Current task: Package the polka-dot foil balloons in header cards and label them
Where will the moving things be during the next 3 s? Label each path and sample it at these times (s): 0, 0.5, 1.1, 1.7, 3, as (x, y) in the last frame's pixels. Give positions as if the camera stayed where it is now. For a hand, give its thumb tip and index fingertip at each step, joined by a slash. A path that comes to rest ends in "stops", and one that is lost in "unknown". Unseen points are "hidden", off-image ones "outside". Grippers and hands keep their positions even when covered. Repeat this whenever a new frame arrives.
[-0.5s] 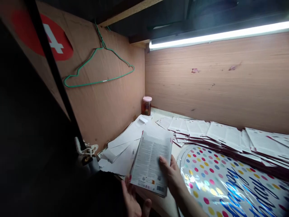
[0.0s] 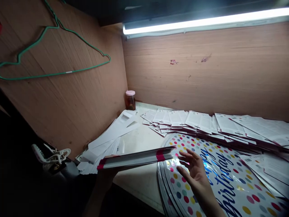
stack of flat white and pink header cards: (135, 159) (140, 156) (137, 153) (137, 155) (139, 167)
left hand: (122, 165)/(117, 160) (126, 165)/(123, 160) (125, 166)/(123, 158) (125, 166)/(120, 154) (122, 167)/(123, 161)
right hand: (181, 166)/(187, 151) (169, 148)/(166, 139) (164, 144)/(159, 146) (163, 137)/(159, 143) (119, 151)/(115, 144)

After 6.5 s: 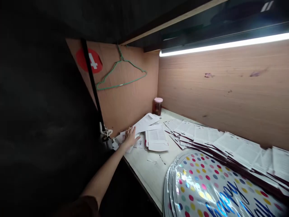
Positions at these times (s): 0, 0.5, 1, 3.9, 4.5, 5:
white paper strip: hidden (149, 127) (200, 185) outside outside outside
bunch of white paper strips: hidden hidden hidden (135, 126) (193, 194) (192, 190)
left hand: (140, 137)/(137, 127) (140, 128)/(138, 126) (198, 193)/(202, 186) (138, 119)/(139, 121) (205, 195)/(200, 184) (202, 197)/(193, 181)

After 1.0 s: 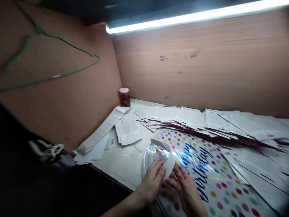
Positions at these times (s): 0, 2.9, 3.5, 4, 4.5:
white paper strip: (169, 160) (200, 189) (201, 189) (189, 180) (193, 182)
bunch of white paper strips: hidden (100, 128) (173, 170) (171, 165) (168, 166)
left hand: (167, 170)/(170, 161) (101, 120)/(103, 121) (173, 166)/(169, 158) (171, 169)/(164, 159) (172, 169)/(162, 154)

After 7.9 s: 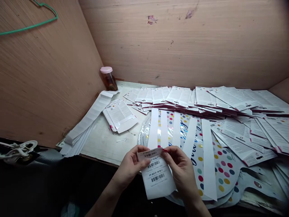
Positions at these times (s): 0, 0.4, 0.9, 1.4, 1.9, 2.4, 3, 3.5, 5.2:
barcode label backing sheet: (156, 173) (149, 174) (150, 167) (148, 163) (155, 153) (156, 160) (150, 139) (151, 143) (165, 173)
white barcode sticker: hidden hidden hidden (150, 140) (137, 164) (140, 157) (133, 167) (134, 173) (135, 192)
white barcode sticker: hidden hidden hidden hidden hidden hidden (140, 150) (140, 155) (147, 175)
left hand: (151, 162)/(150, 156) (153, 166)/(153, 165) (151, 170)/(157, 176) (148, 142)/(149, 148) (152, 147)/(151, 143) (154, 144)/(149, 149) (148, 133)/(142, 138) (149, 136)/(144, 141) (161, 158)/(153, 159)
right hand: (164, 153)/(163, 152) (156, 165)/(150, 162) (155, 167)/(148, 166) (151, 165)/(147, 160) (166, 147)/(168, 143) (166, 156)/(163, 155) (141, 163)/(149, 164) (159, 153)/(158, 154) (180, 188)/(175, 192)

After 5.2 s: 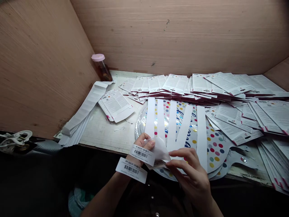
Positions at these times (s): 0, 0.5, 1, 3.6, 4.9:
white barcode sticker: (131, 170) (106, 182) (122, 155) (147, 162) (152, 160)
white barcode sticker: (143, 155) (108, 160) (121, 138) (160, 156) (160, 153)
white barcode sticker: hidden (133, 205) (142, 160) hidden hidden
bundle of packaged balloon cards: hidden hidden hidden (199, 154) (192, 155)
left hand: (156, 139)/(149, 142) (117, 137)/(106, 132) (134, 121)/(128, 117) (178, 149)/(172, 126) (173, 144)/(172, 139)
right hand: (174, 164)/(168, 166) (146, 186)/(152, 182) (142, 159)/(151, 148) (239, 163)/(220, 156) outside

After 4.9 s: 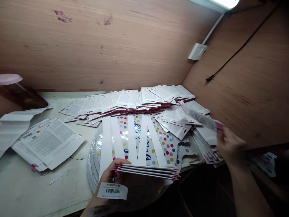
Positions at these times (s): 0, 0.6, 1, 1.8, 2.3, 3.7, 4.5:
white paper strip: (157, 143) (157, 143) (157, 143) (157, 143) (162, 170) (155, 144) (154, 144)
white barcode sticker: (102, 211) outside (101, 212) hidden hidden hidden hidden
white barcode sticker: (113, 191) (111, 198) (114, 189) (142, 168) (143, 163) (142, 160) (143, 160)
white barcode sticker: hidden hidden hidden hidden (146, 133) (149, 134) (152, 134)
bundle of packaged balloon cards: (147, 173) (150, 179) (146, 166) (154, 143) (156, 144) stops
single packaged balloon card: (202, 118) (188, 115) stops
left hand: (128, 170)/(127, 163) (126, 176)/(121, 166) (124, 166)/(124, 160) (151, 167)/(150, 153) (150, 158)/(151, 147) (151, 161)/(153, 142) (149, 158)/(153, 142)
right hand: (211, 132)/(206, 128) (163, 184)/(160, 175) (160, 167)/(160, 162) (150, 126)/(152, 122) (152, 133)/(151, 134) (153, 136)/(154, 137) (153, 136)/(151, 135)

